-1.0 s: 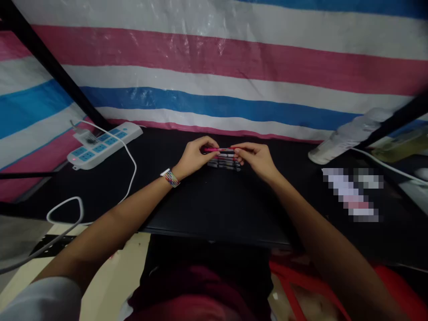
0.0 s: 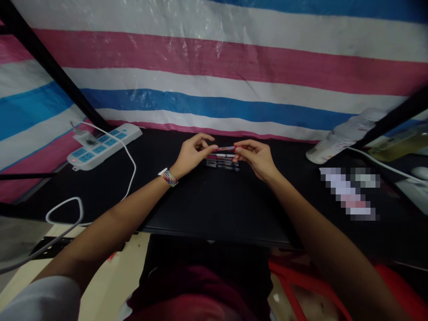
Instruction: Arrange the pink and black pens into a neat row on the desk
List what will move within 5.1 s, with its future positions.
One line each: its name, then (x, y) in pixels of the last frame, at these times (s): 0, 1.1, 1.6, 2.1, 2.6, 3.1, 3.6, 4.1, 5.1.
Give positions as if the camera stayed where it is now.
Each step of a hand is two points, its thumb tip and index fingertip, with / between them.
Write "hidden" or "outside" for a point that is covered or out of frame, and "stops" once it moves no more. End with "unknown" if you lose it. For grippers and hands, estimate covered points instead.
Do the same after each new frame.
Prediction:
pink pen: (222, 149) (224, 144) (225, 140) (227, 139) (228, 138) (228, 138) (228, 139) (225, 144) (223, 146)
left hand: (217, 145)/(214, 145) (214, 143)/(209, 141) (206, 139)/(206, 138) (204, 138)/(204, 137) (203, 137)/(203, 137) (203, 136)/(203, 137) (204, 137)/(204, 137) (211, 139)/(208, 148) (212, 147)/(215, 136)
right hand: (233, 149)/(234, 145) (241, 143)/(241, 142) (248, 141)/(248, 139) (252, 140)/(252, 138) (255, 140)/(255, 139) (255, 140)/(254, 139) (253, 140)/(253, 140) (242, 144)/(242, 142) (239, 145)/(240, 143)

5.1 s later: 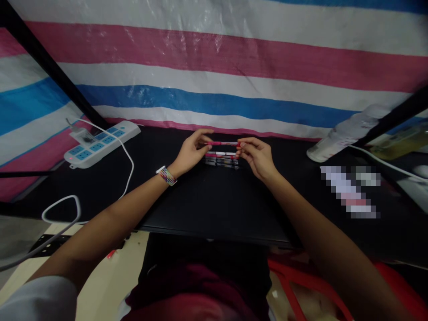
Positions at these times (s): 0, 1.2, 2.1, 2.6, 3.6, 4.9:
right hand: (238, 142)/(239, 141) (241, 143)/(236, 140) (247, 139)/(237, 139) (248, 141)/(240, 139) (246, 141)/(237, 136) (250, 141)/(238, 136)

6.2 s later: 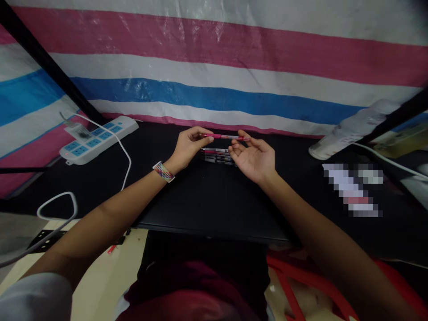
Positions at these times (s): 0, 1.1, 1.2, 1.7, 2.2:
pink pen: (223, 136) (222, 143) (221, 145) stops
right hand: (250, 137)/(241, 132) (234, 145)/(229, 144) (234, 146)/(229, 146) (237, 147)/(230, 144) (235, 144)/(227, 139)

